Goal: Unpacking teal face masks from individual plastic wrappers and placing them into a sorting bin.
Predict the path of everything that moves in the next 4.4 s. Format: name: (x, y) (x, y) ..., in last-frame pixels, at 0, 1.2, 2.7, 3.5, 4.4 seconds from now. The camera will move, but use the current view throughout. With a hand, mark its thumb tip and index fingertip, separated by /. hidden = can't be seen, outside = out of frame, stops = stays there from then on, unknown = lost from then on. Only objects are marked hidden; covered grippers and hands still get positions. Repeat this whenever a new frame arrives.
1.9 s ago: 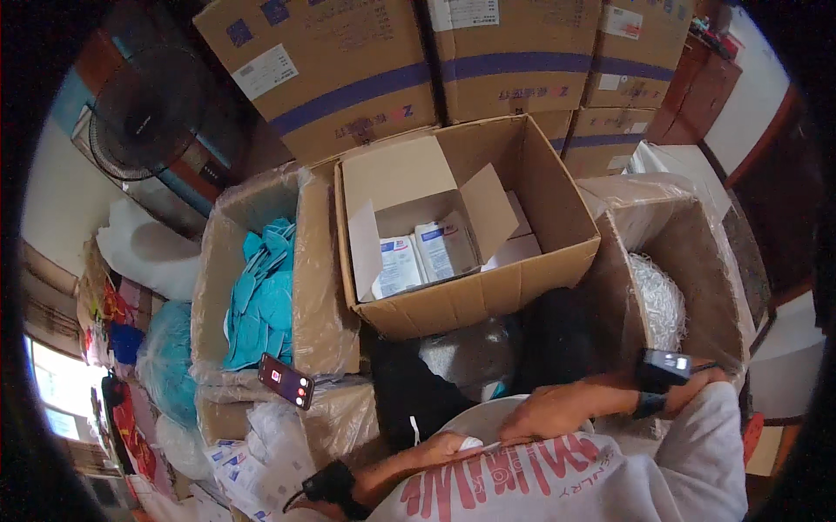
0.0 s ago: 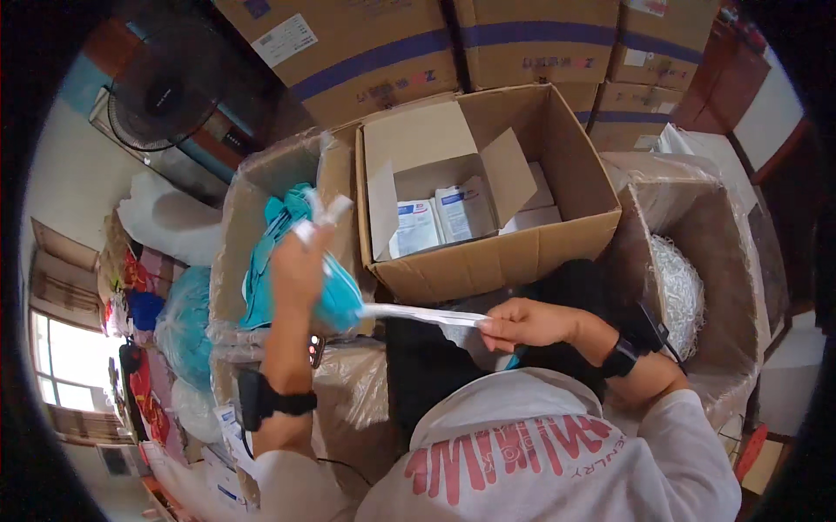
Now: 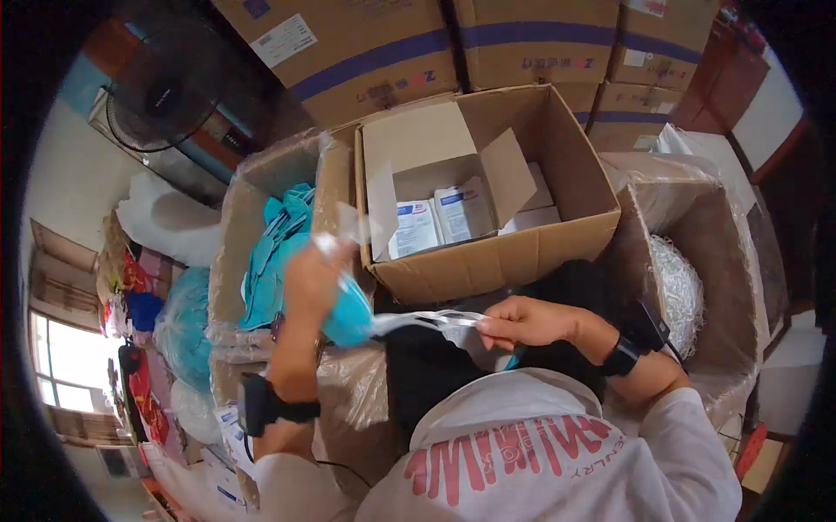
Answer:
bunch of teal face masks: (342, 307) hidden (438, 365) (402, 266) (435, 250)
white elastic mask straps: (428, 320) (490, 405) (427, 329) (461, 206) (386, 309)
left hand: (343, 247)/(340, 253) (497, 432)/(492, 420) (408, 264)/(423, 289) (337, 190)/(365, 219) (383, 176)/(401, 195)
right hand: (478, 326)/(495, 352) (560, 421)/(563, 423) (416, 335)/(416, 337) (470, 194)/(450, 219) (371, 320)/(385, 323)

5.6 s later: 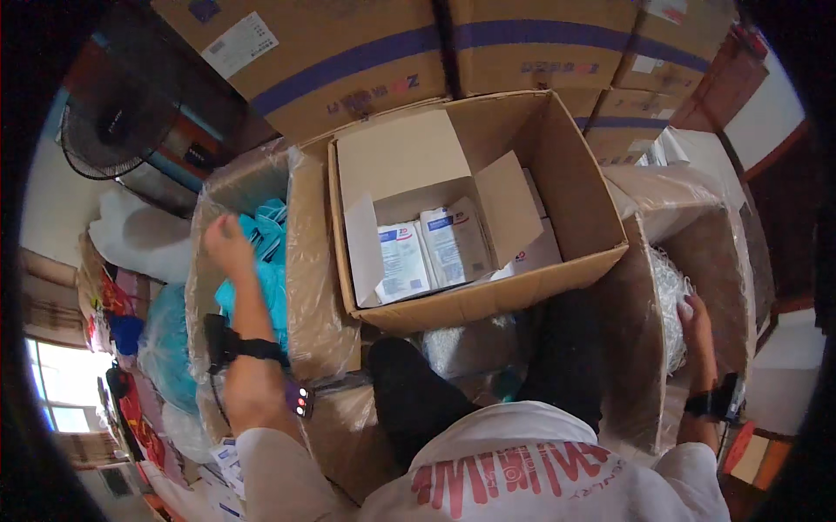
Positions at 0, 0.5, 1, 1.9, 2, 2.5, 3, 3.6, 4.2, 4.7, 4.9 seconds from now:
bunch of white plastic mask wrappers: (452, 244) (452, 244) (445, 247) (451, 350) (456, 344) (542, 286) (464, 308) (447, 329) (464, 411) (469, 442) (416, 406)
left hand: (228, 216)/(223, 218) (438, 253)/(432, 259) (434, 245)/(427, 251) (409, 300)/(407, 283) (414, 297)/(408, 280) (428, 239)/(411, 223) (402, 255)/(420, 244) (388, 296)/(396, 280) (482, 379)/(480, 371) (474, 378)/(479, 378) (391, 330)/(398, 329)
right hand: (681, 309)/(688, 298) (587, 318)/(587, 302) (590, 317)/(588, 306) (522, 307)/(522, 272) (518, 304)/(514, 271) (593, 249)/(585, 234) (526, 332)/(512, 331) (511, 339)/(508, 339) (506, 381)/(510, 371) (499, 423)/(501, 413) (467, 491)/(472, 477)

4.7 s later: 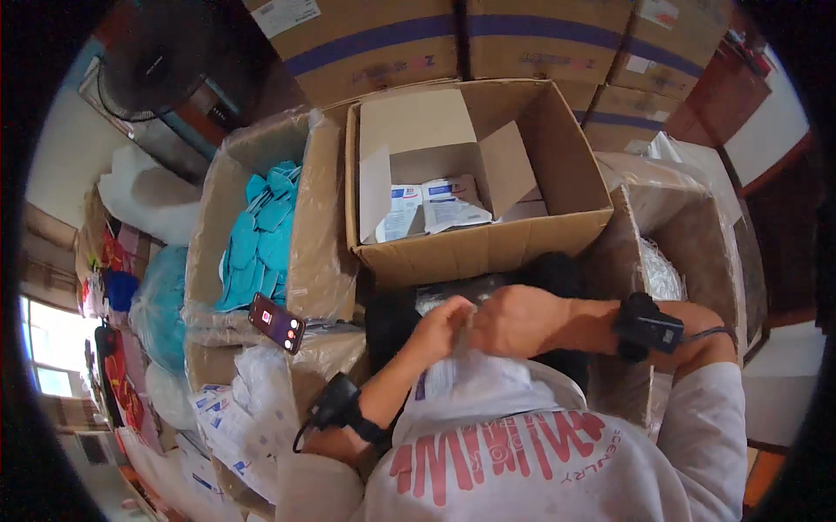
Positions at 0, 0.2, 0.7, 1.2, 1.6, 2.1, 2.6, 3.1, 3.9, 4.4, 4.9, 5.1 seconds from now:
bunch of white plastic mask wrappers: (457, 372) (409, 322) (424, 312) (423, 305) (417, 295) (410, 298) (269, 357) (267, 414) hidden hidden hidden hidden
teal face mask: hidden hidden (444, 306) (450, 241) (522, 336) (487, 357) (560, 281) (582, 280) (550, 323) (556, 296) (482, 255) (469, 256)
teal face mask: hidden hidden hidden hidden hidden (442, 304) (489, 155) (530, 183) (497, 225) (478, 240) (475, 260) (464, 259)
left hand: (463, 313)/(469, 315) (387, 264)/(394, 267) (369, 265)/(374, 263) (366, 263)/(373, 258) (368, 258)/(372, 254) (367, 269)/(367, 266) (215, 357)/(212, 348) (242, 431)/(237, 430) (287, 350)/(291, 348) (457, 227)/(466, 220) (420, 262)/(453, 234) (448, 271)/(447, 243)
right hand: (488, 344)/(490, 333) (455, 407)/(460, 390) (456, 302)/(455, 285) (492, 228)/(490, 234) (463, 309)/(458, 290) (438, 320)/(438, 306) (559, 185)/(561, 196) (588, 202)/(588, 211) (549, 252)/(550, 260) (578, 235)/(568, 239) (534, 202)/(530, 200) (521, 213)/(518, 206)

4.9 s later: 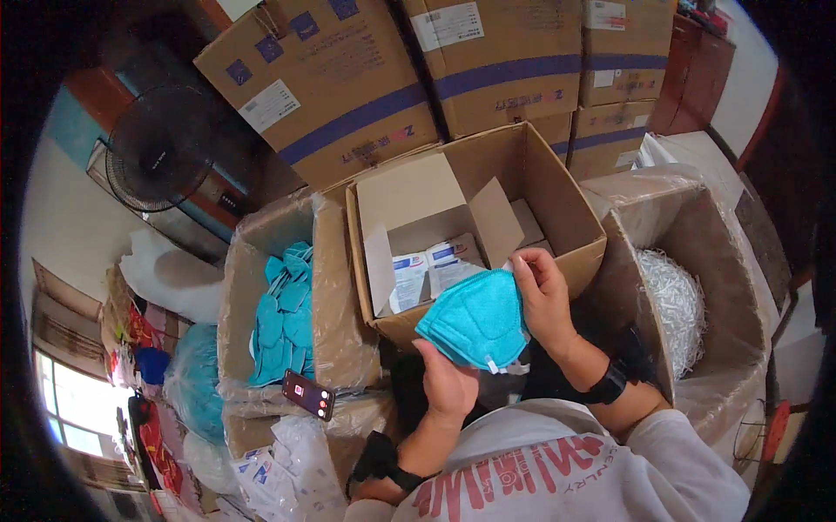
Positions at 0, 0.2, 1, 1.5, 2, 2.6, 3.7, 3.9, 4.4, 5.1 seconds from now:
teal face mask: (475, 320) (465, 321) (443, 323) (455, 391) (378, 379) (434, 445) hidden hidden (402, 374) (347, 343)
teal face mask: (470, 325) (461, 325) (438, 327) (451, 394) (374, 381) (431, 448) hidden hidden (397, 377) (342, 345)
left hand: (420, 335)/(449, 304) (447, 339)/(445, 313) (404, 323)/(415, 308) (490, 322)/(490, 304) (381, 312)/(386, 312) (461, 400)/(469, 392) (482, 444)/(481, 453) (484, 453)/(480, 461) (365, 282)/(394, 302) (300, 264)/(316, 272)
right hand: (516, 262)/(514, 260) (507, 274)/(504, 267) (462, 345)/(453, 338) (466, 360)/(471, 355) (510, 352)/(509, 369) (468, 405)/(465, 401) (576, 446)/(576, 450) (615, 417)/(625, 423) (507, 277)/(501, 301) (450, 382)/(442, 411)

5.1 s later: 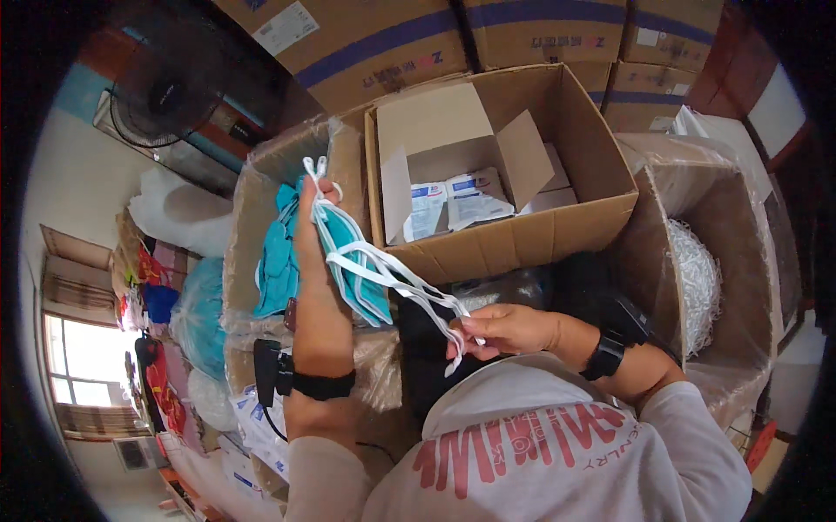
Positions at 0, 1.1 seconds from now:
teal face mask: (353, 265) (431, 382)
teal face mask: (347, 268) (426, 385)
left hand: (308, 176)/(325, 186) (470, 327)/(476, 303)
right hand: (463, 319)/(451, 351) (476, 324)/(479, 319)

